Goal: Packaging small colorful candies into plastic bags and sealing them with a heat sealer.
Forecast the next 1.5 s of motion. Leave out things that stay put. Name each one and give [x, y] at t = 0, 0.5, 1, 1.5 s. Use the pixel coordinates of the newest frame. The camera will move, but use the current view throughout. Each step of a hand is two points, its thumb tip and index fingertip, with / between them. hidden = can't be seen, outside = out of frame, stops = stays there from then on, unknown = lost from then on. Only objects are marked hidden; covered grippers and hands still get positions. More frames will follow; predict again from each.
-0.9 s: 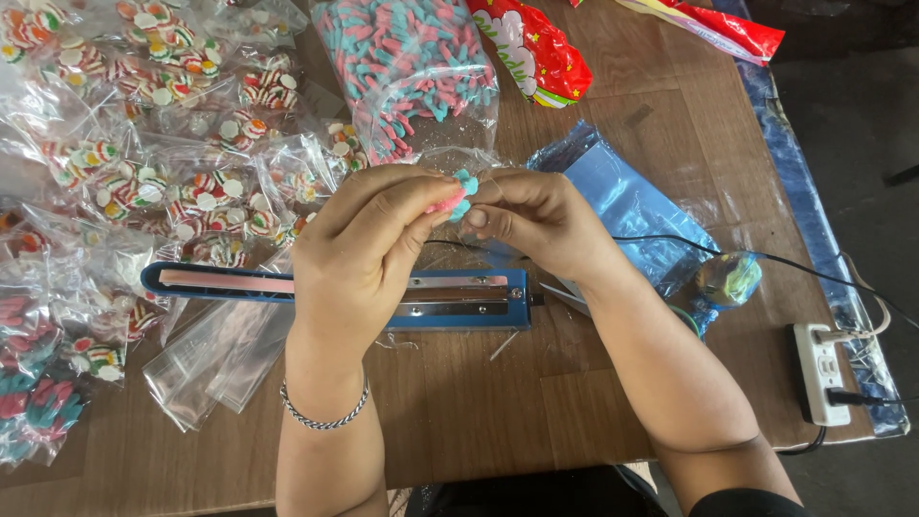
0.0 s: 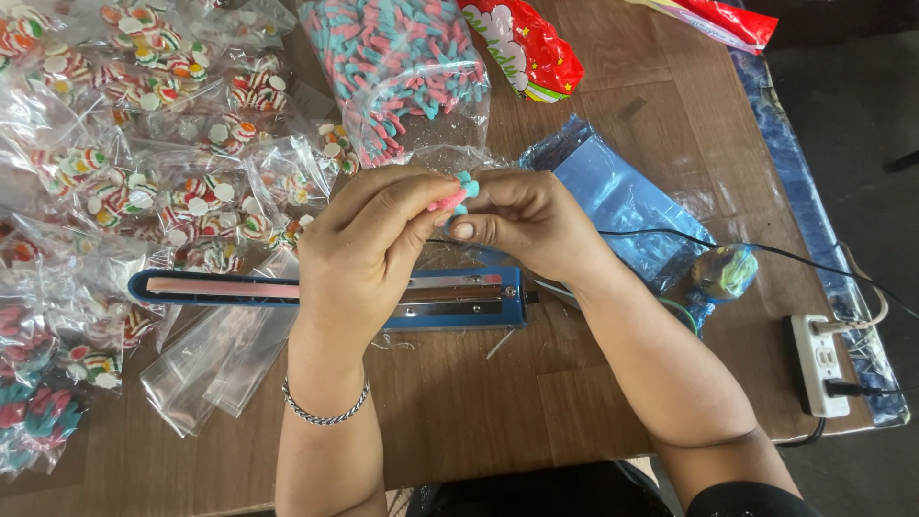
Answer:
bunch of pink and blue gummy candies: [455, 195] [430, 197] [434, 190] [451, 198]
left hand: [440, 200]/[449, 182] [416, 202]/[414, 182] [420, 189]/[419, 173] [437, 202]/[444, 189]

